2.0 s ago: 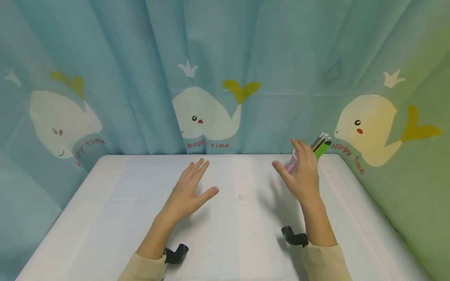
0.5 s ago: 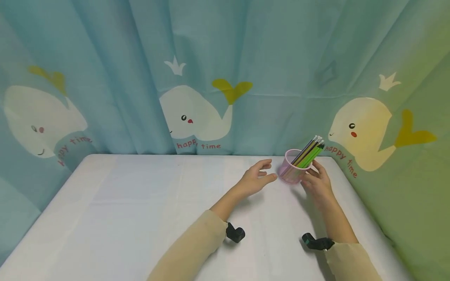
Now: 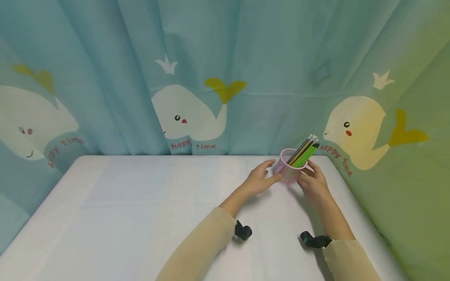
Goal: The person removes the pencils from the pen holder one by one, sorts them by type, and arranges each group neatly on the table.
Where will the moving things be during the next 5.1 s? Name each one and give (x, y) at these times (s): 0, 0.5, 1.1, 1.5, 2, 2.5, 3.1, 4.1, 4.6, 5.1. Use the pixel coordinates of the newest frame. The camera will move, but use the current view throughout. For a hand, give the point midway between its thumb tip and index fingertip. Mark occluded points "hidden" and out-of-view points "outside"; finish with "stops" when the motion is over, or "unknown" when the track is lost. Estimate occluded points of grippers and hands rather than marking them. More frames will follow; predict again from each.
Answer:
pink pen holder: (288, 166) (291, 166) (289, 171) (284, 176) (276, 179) (266, 180) (252, 184) (233, 194) (225, 196) (215, 199)
left hand: (278, 167) (283, 164) (279, 170) (275, 172) (270, 174) (260, 177) (246, 181) (226, 192) (217, 195) (210, 196)
right hand: (303, 167) (301, 167) (297, 171) (290, 176) (284, 179) (274, 181) (260, 184) (241, 192) (232, 194) (223, 196)

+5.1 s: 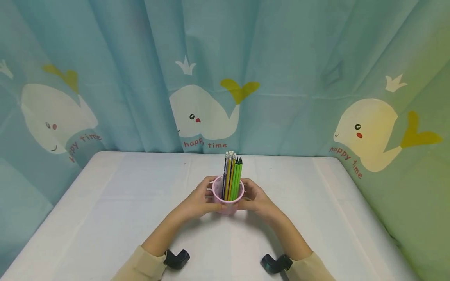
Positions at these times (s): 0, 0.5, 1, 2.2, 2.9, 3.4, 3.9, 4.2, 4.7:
pink pen holder: (228, 196) (221, 197) stops
green pencil with black tip: hidden (231, 181) (229, 182) (242, 173) (256, 172) (248, 189) (247, 200) (247, 201) (245, 203)
left hand: (223, 193) (219, 195) (217, 196) stops
right hand: (235, 194) (229, 195) (231, 183) (243, 171) (256, 165) (247, 176) (244, 186) (243, 189) (243, 192)

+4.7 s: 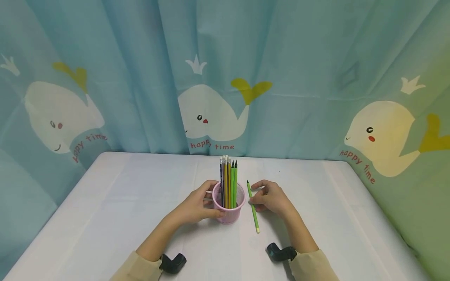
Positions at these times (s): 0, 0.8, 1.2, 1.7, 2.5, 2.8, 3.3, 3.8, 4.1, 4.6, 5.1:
green pencil with black tip: (236, 184) (236, 184) (236, 184) (239, 186) (241, 185) (243, 184) (249, 179) (258, 174) (264, 172) (266, 173) (266, 177)
right hand: (251, 195) (241, 177) (235, 180) (237, 185) (242, 181) (243, 180) (249, 174) (260, 166) (267, 163) (267, 165) (265, 169)

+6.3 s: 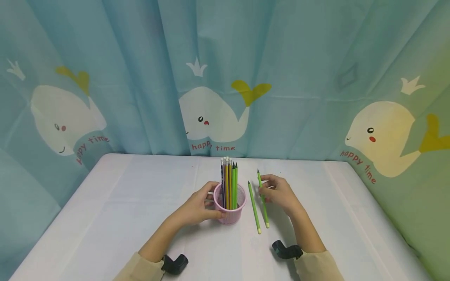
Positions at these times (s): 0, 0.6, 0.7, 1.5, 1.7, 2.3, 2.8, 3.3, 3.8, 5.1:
green pencil with black tip: (263, 198) (262, 203) (262, 204) (256, 205) stops
right hand: (259, 184) (259, 189) (259, 189) (258, 189) (257, 188) (250, 183) (241, 184) (236, 185) (235, 186) (245, 181)

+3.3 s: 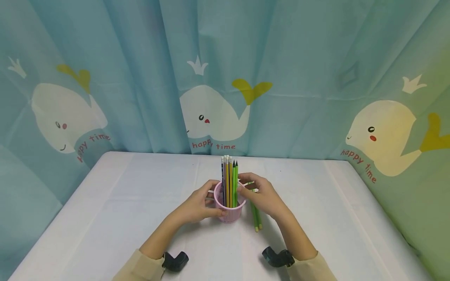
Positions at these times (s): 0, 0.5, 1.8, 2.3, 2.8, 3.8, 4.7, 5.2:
green pencil with black tip: (236, 184) (237, 184) (244, 183) (248, 180) (252, 177) (256, 175) (264, 173) (264, 174)
right hand: (237, 183) (236, 185) (245, 180) (250, 177) (254, 173) (258, 169) (266, 163) (267, 163)

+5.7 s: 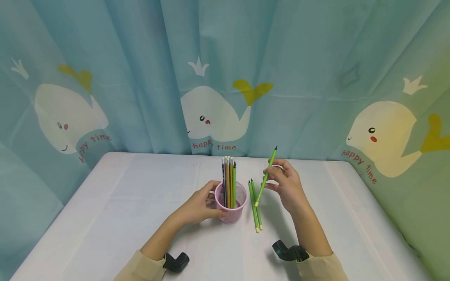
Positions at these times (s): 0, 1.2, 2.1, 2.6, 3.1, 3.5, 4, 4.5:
green pencil with black tip: (266, 176) (267, 184) (265, 195) (260, 201) stops
right hand: (269, 167) (267, 173) (264, 184) (261, 189) (260, 186) (256, 181) (244, 179) (233, 185)

